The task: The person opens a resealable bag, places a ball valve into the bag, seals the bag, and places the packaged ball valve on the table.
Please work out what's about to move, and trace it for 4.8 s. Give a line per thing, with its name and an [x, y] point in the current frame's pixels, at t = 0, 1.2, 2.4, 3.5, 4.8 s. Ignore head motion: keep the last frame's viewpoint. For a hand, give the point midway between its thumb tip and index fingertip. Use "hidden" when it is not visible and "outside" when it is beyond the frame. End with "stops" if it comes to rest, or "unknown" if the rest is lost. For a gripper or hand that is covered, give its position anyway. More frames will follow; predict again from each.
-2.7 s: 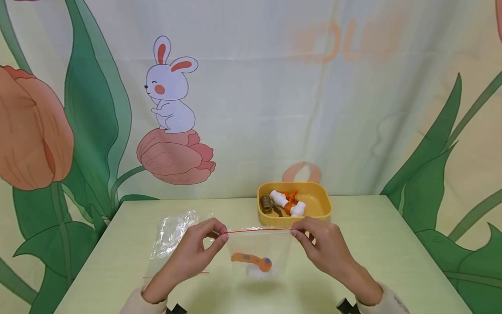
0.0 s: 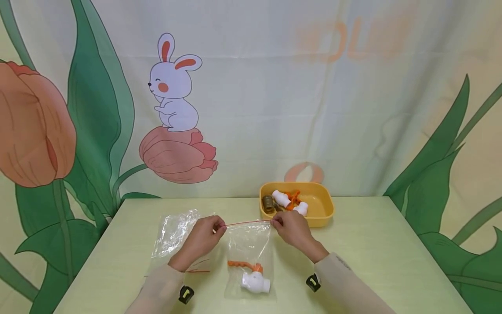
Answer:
clear resealable bag with red strip: [176, 237] [176, 237] [176, 237] [186, 239] [187, 237]
left hand: [223, 222] [237, 220] [196, 225] [190, 247] [190, 215]
right hand: [264, 216] [267, 213] [282, 226] [282, 229] [286, 214]

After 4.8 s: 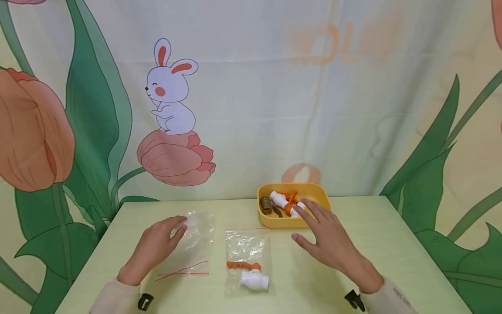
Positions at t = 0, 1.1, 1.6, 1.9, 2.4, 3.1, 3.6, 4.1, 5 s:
clear resealable bag with red strip: [184, 236] [197, 218] [219, 214] [231, 209] [250, 209] [260, 212] [261, 211] [261, 214] [263, 216]
left hand: [189, 216] [219, 191] [231, 187] [239, 186] [251, 189] [255, 192] [258, 203] [259, 207] [252, 206]
right hand: [283, 214] [279, 200] [272, 198] [266, 198] [260, 205] [263, 209] [264, 209] [263, 213] [271, 210]

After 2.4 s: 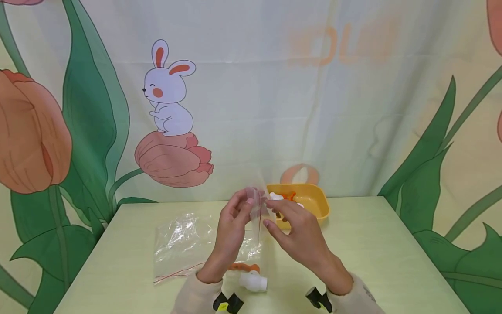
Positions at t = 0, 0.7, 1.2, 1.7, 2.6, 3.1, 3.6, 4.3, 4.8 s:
clear resealable bag with red strip: [247, 210] [256, 213] [258, 213] [258, 216] [261, 218] [262, 215] [262, 216] [255, 220] [250, 220]
left hand: [249, 190] [253, 193] [256, 204] [258, 208] [250, 207] [246, 206] [243, 208] [243, 208] [238, 208]
right hand: [258, 206] [261, 210] [262, 210] [261, 214] [269, 211] [277, 208] [280, 208] [274, 208] [285, 193]

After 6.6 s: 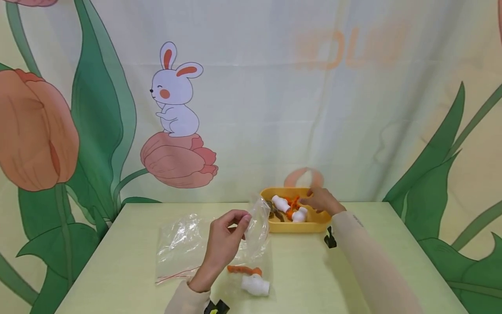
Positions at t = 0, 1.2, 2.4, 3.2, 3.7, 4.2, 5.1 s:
white ball valve with orange handle: [297, 214] [297, 214] [298, 209] [296, 197] [295, 192] [292, 197] [270, 220]
right hand: [293, 194] [289, 203] [289, 199] [292, 188] [294, 186] [295, 192] [275, 212]

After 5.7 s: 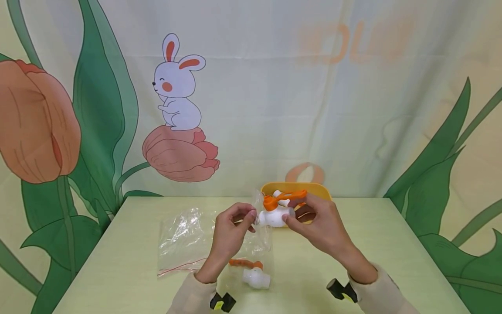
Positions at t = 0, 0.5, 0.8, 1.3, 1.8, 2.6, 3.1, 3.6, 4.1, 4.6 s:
clear resealable bag with red strip: [249, 217] [243, 216] [238, 216] [233, 219] [232, 219] [239, 218] [243, 221] [246, 224] stops
right hand: [277, 209] [277, 207] [274, 209] [271, 210] [271, 210] [271, 210] [270, 210] [270, 209] [268, 211] [266, 213]

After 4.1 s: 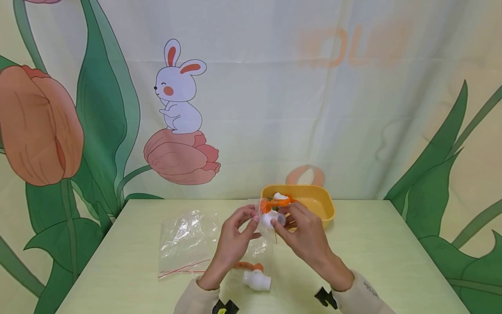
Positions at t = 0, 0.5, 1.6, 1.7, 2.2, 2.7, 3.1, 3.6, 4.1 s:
clear resealable bag with red strip: [250, 228] [250, 228] [251, 230] [251, 230] [254, 232] [256, 238] [256, 234] [256, 227] [255, 226]
white ball valve with orange handle: [271, 217] [269, 220] [269, 221] [269, 221] [269, 224] [258, 255] [260, 247] [257, 242] [253, 241]
left hand: [253, 211] [254, 211] [256, 213] [258, 214] [260, 215] [254, 212] [253, 210] [249, 204] [245, 202]
right hand: [268, 213] [266, 214] [263, 214] [263, 215] [263, 219] [261, 215] [265, 214] [274, 216] [267, 225]

